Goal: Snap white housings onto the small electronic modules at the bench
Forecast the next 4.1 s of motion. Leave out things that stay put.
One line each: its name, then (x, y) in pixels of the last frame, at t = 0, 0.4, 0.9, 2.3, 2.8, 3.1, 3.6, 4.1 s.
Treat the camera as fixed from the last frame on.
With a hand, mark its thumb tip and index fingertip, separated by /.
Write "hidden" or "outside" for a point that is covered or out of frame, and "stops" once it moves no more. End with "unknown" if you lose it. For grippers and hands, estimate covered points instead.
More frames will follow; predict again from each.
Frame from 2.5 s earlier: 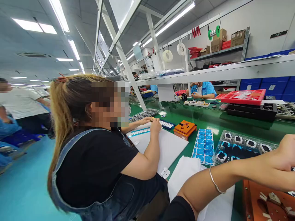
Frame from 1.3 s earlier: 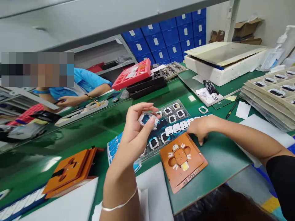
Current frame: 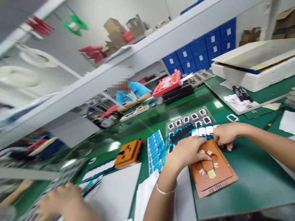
small white-framed module with blue interior: hidden hidden hidden (187, 137) (186, 137) (180, 136) (182, 142) (186, 130)
white cover plate with two holes and a slot: hidden hidden hidden (216, 132) (202, 136) (197, 128) (200, 141) (204, 126)
left hand: (212, 162)/(207, 144) (212, 160)/(207, 144) (213, 152)/(199, 150) (198, 155)/(189, 126) (208, 147)/(200, 136) (198, 135)/(193, 138) (202, 145)/(198, 145) (190, 136)/(187, 115)
right hand: (216, 152)/(220, 150) (220, 153)/(221, 150) (218, 151)/(220, 148) (215, 129)/(216, 132) (202, 138)/(208, 138) (206, 132)/(204, 122) (208, 142)/(206, 144) (207, 130)/(206, 122)

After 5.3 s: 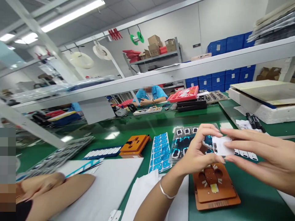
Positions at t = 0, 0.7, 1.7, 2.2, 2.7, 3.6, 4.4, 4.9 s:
small white-framed module with blue interior: (211, 144) (214, 140) (219, 149) (222, 153) (222, 153) (224, 155) (220, 152) (220, 154)
white cover plate with two holes and a slot: (223, 146) (229, 142) (225, 150) (227, 154) (225, 155) (238, 147) (239, 147) (235, 148)
left hand: (228, 169)/(222, 138) (220, 153)/(216, 121) (230, 170)/(230, 135) (230, 172)/(235, 136) (230, 173)/(233, 135) (223, 163)/(233, 138) (216, 166)/(227, 139) (218, 156)/(226, 140)
right hand: (232, 153)/(226, 147) (234, 147)/(231, 141) (234, 157)/(227, 154) (237, 159)/(228, 157) (239, 160)/(229, 157) (246, 152)/(240, 149) (248, 151)/(242, 151) (243, 154)/(237, 155)

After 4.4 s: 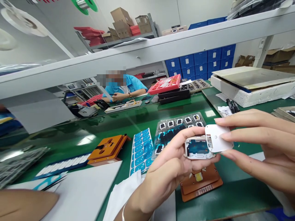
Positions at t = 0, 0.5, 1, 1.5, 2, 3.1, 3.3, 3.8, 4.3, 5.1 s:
white cover plate with two holes and a slot: (219, 138) (215, 141) (199, 151) (199, 151) (199, 150) (199, 152) stops
left hand: (195, 165)/(206, 131) (197, 152)/(205, 132) (184, 155)/(205, 127) (181, 196)/(203, 125) (177, 210)/(204, 126) (188, 200)/(203, 128) (195, 181)/(204, 128) (199, 162)/(205, 129) (200, 164)/(206, 129) (197, 199)/(205, 129)
right hand: (229, 142)/(223, 143) (224, 148)/(218, 148) (210, 153)/(202, 154) (212, 151)/(202, 154) (211, 154)/(202, 157) (212, 155)/(203, 156) (213, 156)/(202, 156) (214, 155)/(203, 158) (214, 157)/(203, 158) (212, 155)/(201, 158)

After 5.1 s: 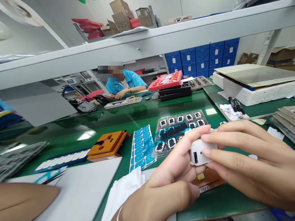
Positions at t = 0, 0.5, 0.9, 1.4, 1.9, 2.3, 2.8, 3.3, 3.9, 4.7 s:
small white-framed module with blue interior: (203, 152) (201, 151) (201, 149) (202, 153) (202, 154) (203, 156) (205, 158) (207, 159) (201, 151) (205, 155)
white cover plate with two holes and a slot: (204, 152) (202, 151) (201, 149) (202, 156) (202, 158) (203, 160) (205, 162) (207, 163) (201, 151) (205, 154)
left hand: (203, 202)/(211, 127) (207, 169)/(209, 126) (206, 158)/(209, 124) (211, 165)/(211, 129) (216, 165)/(215, 133) (217, 165)/(221, 137) (220, 164)/(219, 134) (219, 163)/(224, 138) (216, 160)/(213, 137) (219, 163)/(221, 142)
right hand: (219, 154)/(207, 158) (221, 160)/(214, 160) unknown

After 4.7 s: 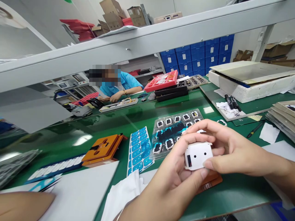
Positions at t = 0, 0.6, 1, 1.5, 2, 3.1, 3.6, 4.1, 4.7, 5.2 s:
small white-framed module with blue interior: (199, 156) (201, 155) (195, 149) (197, 149) (197, 150) (206, 166) (206, 162) (202, 157) (205, 156) (200, 154)
white cover plate with two holes and a slot: (199, 155) (202, 155) (196, 148) (197, 148) (197, 150) (207, 167) (207, 165) (203, 158) (205, 158) (201, 154)
left hand: (213, 164)/(215, 142) (211, 174)/(214, 142) (210, 176)/(202, 136) (208, 180)/(201, 136) unknown
right hand: (207, 175)/(188, 140) (202, 169)/(185, 144) (197, 164)/(187, 138) (197, 167)/(187, 131) (197, 173)/(186, 132) (199, 164)/(203, 163) (197, 165)/(201, 154) (208, 156)/(192, 148) (195, 151)/(197, 150) (211, 141)/(210, 143)

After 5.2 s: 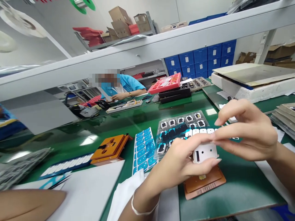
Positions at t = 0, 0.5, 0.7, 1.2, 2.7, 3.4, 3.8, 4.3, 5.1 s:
small white-framed module with blue interior: (204, 153) (206, 165) (206, 166) (207, 170) (209, 168) (207, 159) (191, 139) (145, 133) (153, 123)
white cover plate with two holes and a slot: (205, 153) (207, 164) (207, 165) (209, 171) (211, 168) (219, 161) (227, 147) (200, 157) (202, 161)
left hand: (220, 164)/(218, 148) (226, 185)/(222, 172) (221, 185)/(225, 168) (223, 190)/(215, 179) unknown
right hand: (215, 140)/(213, 142) (215, 170)/(211, 168) (219, 181)/(210, 171) (213, 180)/(212, 176) (212, 178)/(217, 174) (222, 156)/(225, 161) (231, 143)/(236, 143) (207, 149)/(202, 159) (205, 156)/(203, 166)

